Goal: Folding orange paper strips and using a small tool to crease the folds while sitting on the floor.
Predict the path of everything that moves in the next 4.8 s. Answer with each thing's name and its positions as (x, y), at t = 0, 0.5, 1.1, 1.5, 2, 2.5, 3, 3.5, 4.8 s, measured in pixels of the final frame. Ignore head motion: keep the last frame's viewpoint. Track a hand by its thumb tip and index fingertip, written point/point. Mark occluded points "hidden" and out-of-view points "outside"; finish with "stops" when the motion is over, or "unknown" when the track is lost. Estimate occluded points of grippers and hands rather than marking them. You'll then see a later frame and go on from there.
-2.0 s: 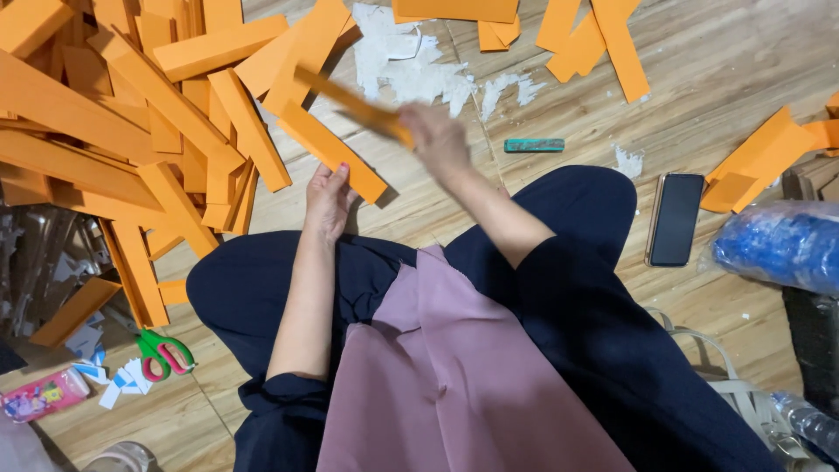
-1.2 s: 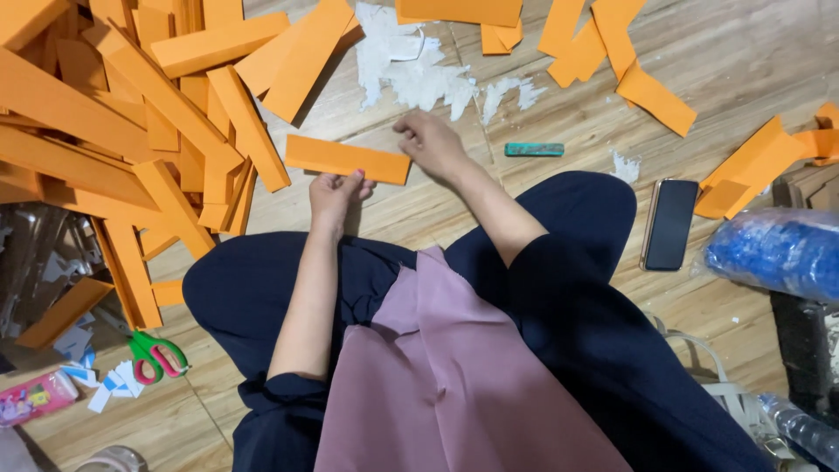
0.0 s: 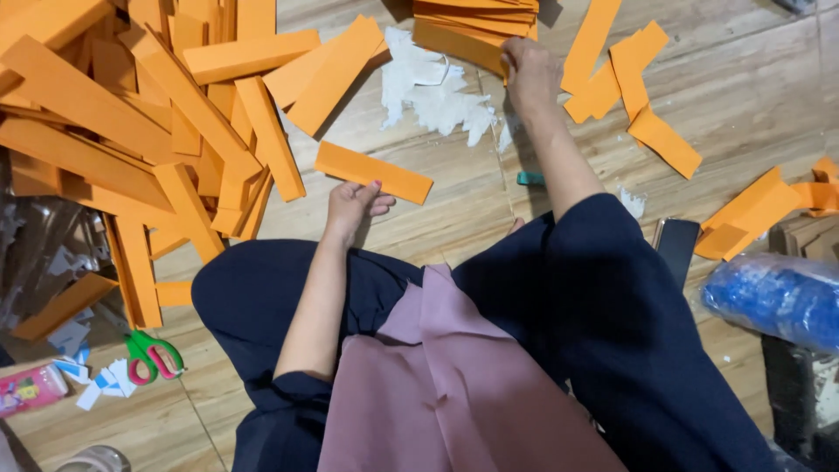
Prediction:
orange paper strip bundle: (374, 173) (369, 185) (373, 212) (376, 211) (357, 207) (365, 182) (347, 193) (349, 182) (395, 244)
orange paper strip: (461, 46) (378, 150) (378, 168) (397, 185) (388, 181) (408, 117) (358, 182) (404, 131) hidden
left hand: (379, 181)/(383, 181) (378, 196)/(377, 194) (380, 224)/(379, 210) (384, 220)/(378, 212) (375, 204)/(365, 216) (376, 197)/(371, 190) (376, 202)/(361, 187) (357, 190)/(356, 179) (404, 251)/(423, 234)
right hand: (508, 54)/(504, 52) (421, 164)/(417, 158) (424, 210)/(434, 211) (411, 229)/(417, 224) (425, 194)/(427, 169) (451, 162)/(455, 151) (407, 204)/(415, 201) (457, 170)/(458, 170) (430, 191)/(424, 164)

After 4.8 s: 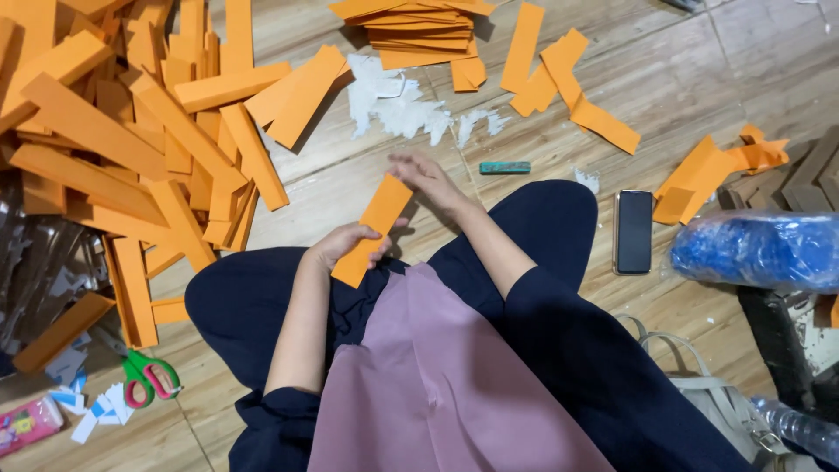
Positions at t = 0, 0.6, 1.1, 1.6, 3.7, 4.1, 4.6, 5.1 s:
orange paper strip bundle: (372, 229) (387, 178) (379, 179) (376, 167) (362, 177) (376, 185) stops
left hand: (381, 236)/(398, 222) (352, 201)/(356, 197) (345, 198)/(338, 195) (340, 183)/(338, 182) (339, 205)/(339, 193) (354, 207)/(353, 195) (345, 198)/(348, 197) (345, 203)/(345, 203)
right hand: (396, 176)/(389, 154) (417, 174)/(415, 171) (414, 174)/(421, 171) (412, 158)/(413, 154) unknown

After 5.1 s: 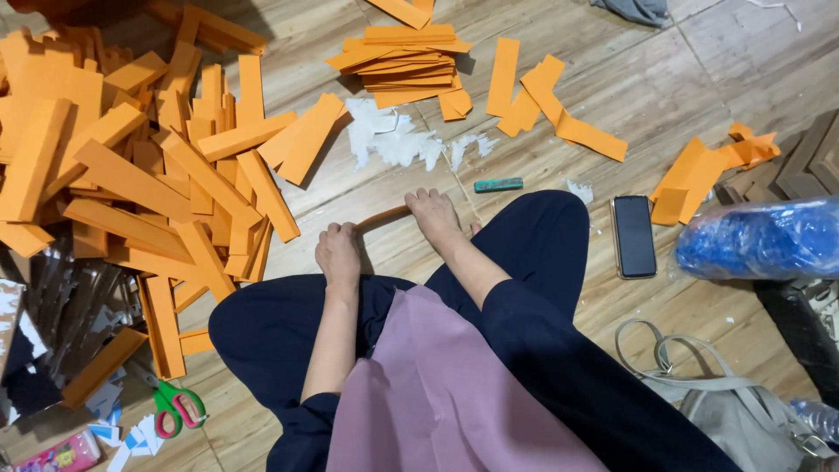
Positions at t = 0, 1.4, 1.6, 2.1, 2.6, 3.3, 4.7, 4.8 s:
left hand: (352, 231)/(352, 232) (362, 232)/(365, 220) (356, 225)/(363, 219) (357, 221)/(359, 220) (352, 221)/(349, 221) (353, 227)/(353, 231) (348, 219)/(342, 222) (348, 223)/(344, 223)
right hand: (420, 205)/(411, 201) (369, 224)/(366, 220) (372, 218)/(373, 219) (379, 210)/(380, 210) (376, 206)/(378, 208) (379, 210)/(389, 216) (382, 202)/(383, 205) (380, 203)/(382, 205)

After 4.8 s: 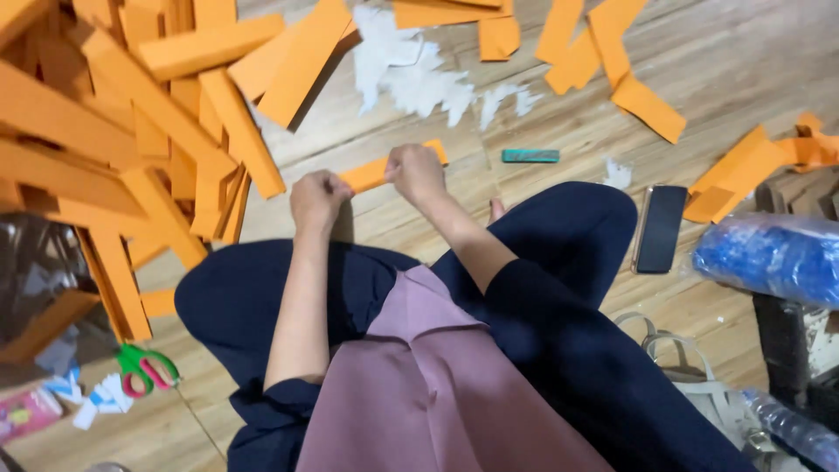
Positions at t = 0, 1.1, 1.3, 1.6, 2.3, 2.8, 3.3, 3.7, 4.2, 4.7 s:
orange paper strip bundle: (385, 170) (372, 174) (370, 175) (371, 176) (368, 179) (363, 182) (362, 185) (363, 184) (361, 183) (368, 181)
left hand: (348, 193)/(343, 193) (374, 189)/(369, 189) (372, 186)/(366, 192) (378, 191)/(369, 194) (379, 188)/(371, 193) (375, 187)/(373, 190) (377, 193)/(374, 197) (381, 192)/(374, 196) (377, 192)/(373, 193) (376, 191)/(375, 189)
right hand: (388, 171)/(390, 175) (384, 189)/(391, 181) (382, 189)/(393, 185) (383, 185)/(393, 186) (395, 178)/(402, 185) (391, 186)/(398, 184) (393, 189)/(399, 194) (385, 190)/(394, 188) (390, 187)/(396, 183) (404, 181)/(407, 178)

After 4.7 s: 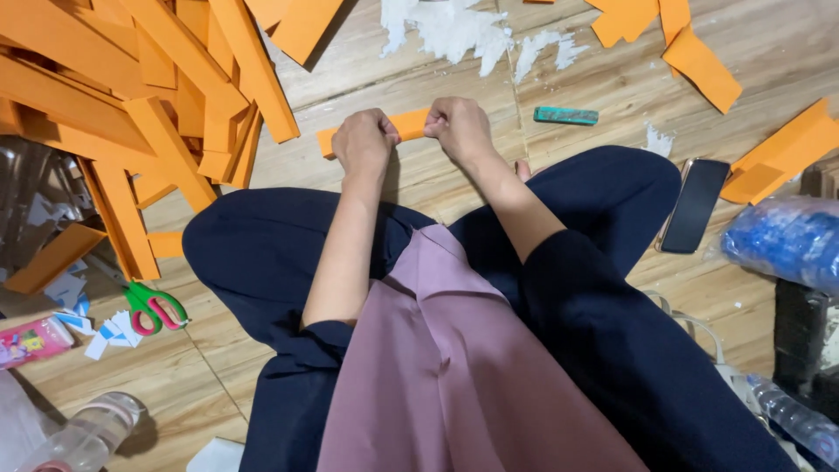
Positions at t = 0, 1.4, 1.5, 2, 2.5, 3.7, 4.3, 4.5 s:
orange paper strip bundle: (387, 130) (382, 131) (383, 134) (381, 127) (389, 138) (400, 122) (394, 103) (401, 85)
small teal creasing tool: (565, 115) (565, 115) (565, 115) (565, 115) (565, 115) (495, 111) (400, 89) (412, 91)
left hand: (394, 142)/(393, 139) (407, 187)/(394, 141) (410, 184)/(392, 138) (389, 163)/(376, 126) (375, 141)/(380, 127) (422, 167)/(404, 77) (416, 163)/(381, 73) (413, 167)/(386, 75)
right hand: (425, 132)/(429, 129) (408, 191)/(416, 139) (406, 191)/(416, 138) (403, 190)/(421, 134) (425, 140)/(430, 141) (502, 120)/(500, 115) (411, 88)/(406, 85) (408, 57)/(402, 49)

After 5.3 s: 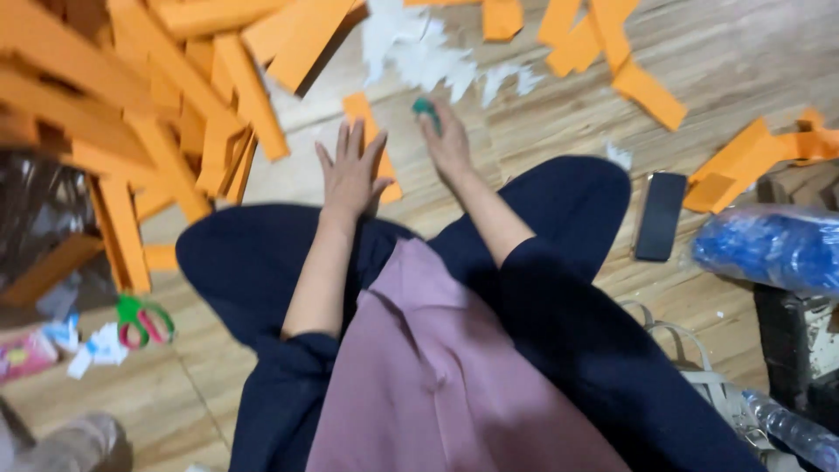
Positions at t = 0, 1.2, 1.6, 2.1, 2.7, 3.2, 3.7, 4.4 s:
small teal creasing tool: (427, 113) (351, 72) (387, 160) (428, 202) (404, 208) (402, 201) stops
left hand: (393, 182)/(382, 135) (386, 183)/(355, 113) (382, 192)/(358, 113) (365, 172)/(360, 122) (369, 155)/(367, 129) stops
right hand: (422, 121)/(425, 105) (369, 77)/(363, 71) (392, 158)/(390, 157) (410, 206)/(404, 201) (404, 213)/(399, 189) (404, 206)/(399, 190) (396, 208)/(401, 193) (396, 209)/(401, 194)

